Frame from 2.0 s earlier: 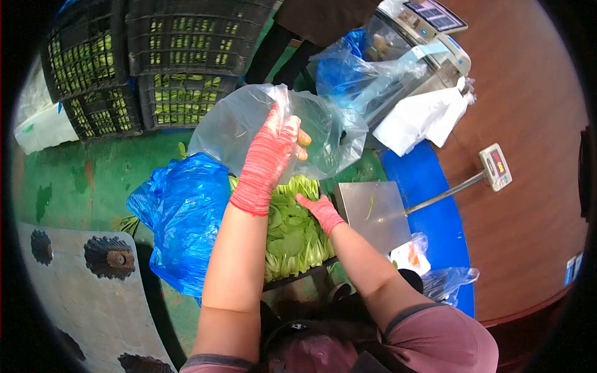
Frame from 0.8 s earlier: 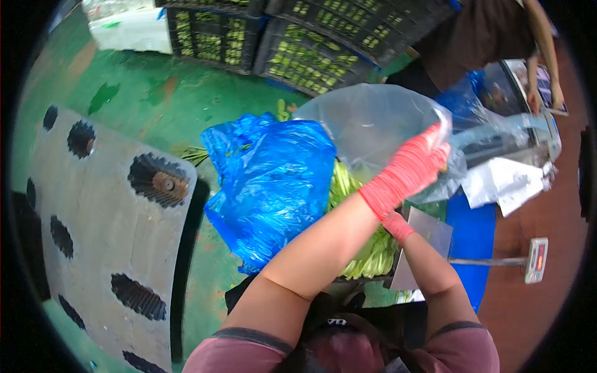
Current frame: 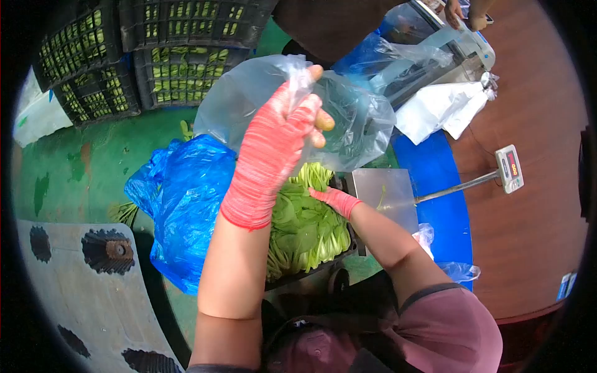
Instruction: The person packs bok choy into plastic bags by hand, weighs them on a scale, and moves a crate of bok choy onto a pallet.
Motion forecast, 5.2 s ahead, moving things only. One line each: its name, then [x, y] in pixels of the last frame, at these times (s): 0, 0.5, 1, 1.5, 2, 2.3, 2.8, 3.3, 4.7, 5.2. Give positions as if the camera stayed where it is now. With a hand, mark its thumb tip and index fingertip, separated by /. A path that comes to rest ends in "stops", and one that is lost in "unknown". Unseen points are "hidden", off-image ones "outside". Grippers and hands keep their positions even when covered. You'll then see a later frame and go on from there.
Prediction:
clear plastic bag: [303, 114] [306, 111] [333, 111] [358, 121] [352, 106] [364, 114] [389, 104] [367, 105] [327, 125] [327, 125]
bunch of bok choy: [310, 186] [313, 186] [302, 187] [294, 185] [329, 193] [364, 187] [375, 165] [354, 128] [307, 133] [307, 133]
left hand: [316, 98]/[317, 80] [311, 99]/[312, 85] [323, 99]/[309, 86] [391, 83]/[375, 64] [383, 70]/[374, 44] [380, 98]/[381, 77] [403, 118]/[381, 117] [351, 206]/[305, 170] [245, 229]/[220, 201] [242, 226]/[217, 202]
right hand: [310, 191]/[309, 190] [315, 196]/[302, 191] [296, 218]/[327, 183] [309, 215]/[321, 184] [351, 225]/[361, 183] [398, 213]/[391, 176] [422, 181]/[400, 156] [402, 120]/[383, 104] [270, 205]/[294, 192] [286, 211]/[296, 202]

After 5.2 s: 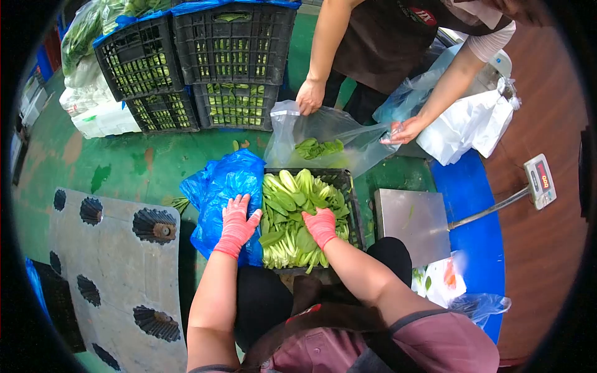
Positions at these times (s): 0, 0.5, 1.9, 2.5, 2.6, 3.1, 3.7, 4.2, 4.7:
clear plastic bag: [325, 142] [325, 142] [326, 139] [425, 225] stops
bunch of bok choy: [308, 200] [340, 196] [326, 144] hidden hidden hidden hidden hidden hidden
bunch of bok choy: hidden hidden hidden [327, 221] [327, 221] [327, 221] [327, 221] [321, 214] [381, 216]
left hand: [259, 213]/[246, 194] [256, 203]/[246, 184] [315, 128]/[283, 119] [260, 189]/[248, 172] [250, 200]/[234, 180] [248, 214]/[232, 194] [246, 214]/[232, 195] [251, 211]/[234, 196] [246, 209]/[233, 195]
right hand: [302, 212]/[314, 208] [347, 195]/[352, 188] [342, 143]/[354, 147] [385, 203]/[389, 181] [341, 221]/[349, 203] [303, 240]/[324, 219] [295, 251]/[318, 227] [325, 232]/[324, 235] [404, 242]/[380, 235]

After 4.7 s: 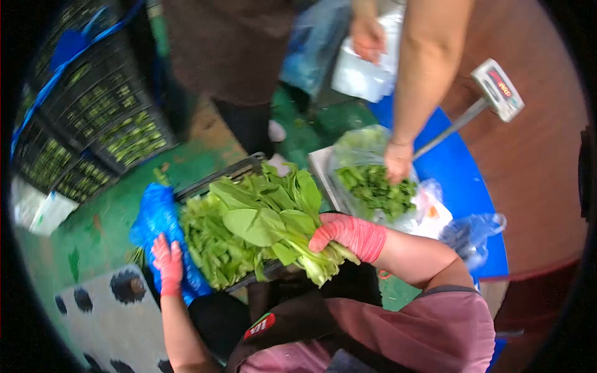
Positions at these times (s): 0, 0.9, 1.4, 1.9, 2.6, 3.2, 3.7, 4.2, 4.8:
bunch of bok choy: [280, 219] [374, 155] [394, 159] [394, 159] hidden hidden hidden hidden hidden
bunch of bok choy: hidden hidden [234, 205] [234, 205] [226, 204] [309, 208] [393, 149] [381, 150] [416, 155]
left hand: [175, 244]/[160, 235] [289, 263]/[294, 239] [248, 217]/[239, 204] [251, 238]/[256, 225] [174, 235]/[172, 224] [182, 238]/[183, 225] [199, 232]/[194, 221] [209, 233]/[198, 220] [216, 239]/[209, 222]
right hand: [315, 247]/[289, 240] [375, 162]/[385, 142] [391, 173]/[393, 169] [257, 240]/[253, 202] [225, 195]/[231, 187] [318, 216]/[296, 193] [398, 161]/[394, 151] [384, 149]/[387, 144] [365, 235]/[352, 221]

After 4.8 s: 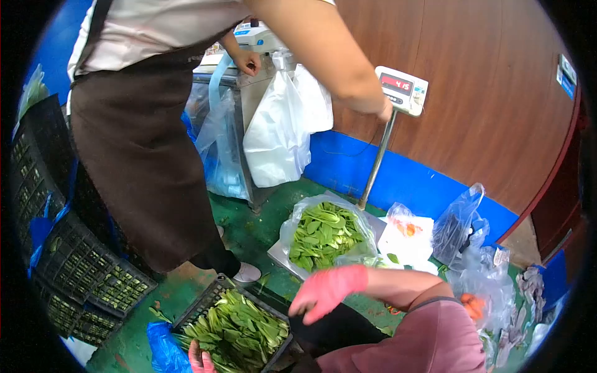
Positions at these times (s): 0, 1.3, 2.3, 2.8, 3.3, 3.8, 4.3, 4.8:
clear plastic bag: hidden hidden hidden hidden [275, 132] [268, 133] [290, 222] [226, 262]
left hand: [203, 353]/[195, 343] outside [175, 360]/[167, 362] outside outside outside [267, 238]/[233, 220] [110, 274]/[113, 257]
right hand: [311, 315]/[298, 307] [250, 321]/[248, 311] [172, 233]/[171, 226] [257, 236]/[249, 229] [281, 87]/[290, 83] [284, 111]/[290, 109] [296, 310]/[297, 308] [300, 260]/[288, 222]

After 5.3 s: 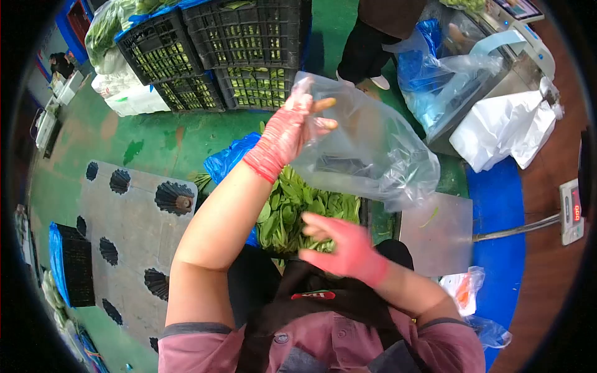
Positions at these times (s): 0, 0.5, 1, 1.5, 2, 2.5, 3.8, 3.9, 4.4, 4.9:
clear plastic bag: [364, 145] [338, 148] [333, 159] [329, 159] [325, 161] [346, 143] [348, 80] [333, 78] [321, 137] [412, 178]
bunch of bok choy: [298, 210] [298, 210] [298, 214] [289, 213] [299, 213] [302, 209] [360, 184] [366, 181] [348, 170] [416, 183]
left hand: [311, 94]/[317, 84] [249, 153]/[255, 131] [242, 180]/[246, 165] [234, 175]/[244, 165] [236, 175]/[240, 160] [280, 91]/[289, 82] [280, 123]/[299, 98] [264, 144]/[280, 121] [308, 232]/[332, 205] [423, 236]/[447, 200]
right hand: [317, 252]/[326, 215] [269, 205]/[311, 191] [276, 195]/[297, 184] [261, 203]/[277, 191] [272, 199]/[292, 187] [310, 201]/[323, 185] [422, 184]/[398, 168] [431, 179]/[405, 163] [394, 157]/[373, 145] [440, 142]/[448, 126]

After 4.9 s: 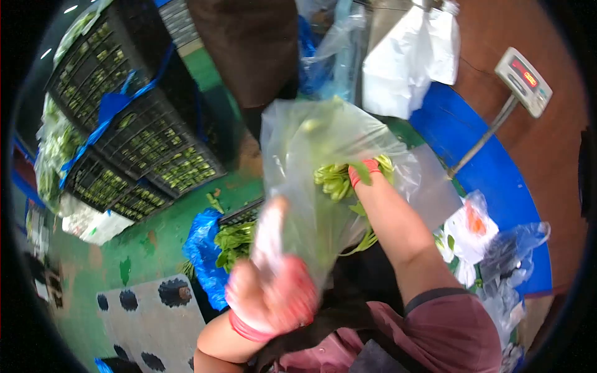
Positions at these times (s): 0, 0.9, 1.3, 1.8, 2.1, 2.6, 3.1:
clear plastic bag: [326, 177] [404, 187] [395, 183] stops
bunch of bok choy: [336, 177] [397, 181] stops
bunch of bok choy: hidden hidden hidden [273, 267] [273, 267] [265, 269] [255, 230]
left hand: [244, 262]/[289, 211] [399, 186]/[397, 184] [284, 239]/[283, 230] [209, 281]/[196, 269] [227, 290]/[217, 271] [220, 290]/[216, 271] [220, 290]/[215, 271]
right hand: [321, 135]/[325, 115] [453, 184]/[449, 175] [369, 267]/[358, 252] [276, 245]/[287, 222] [251, 274]/[246, 239] [264, 274]/[240, 276] [250, 257]/[239, 230]

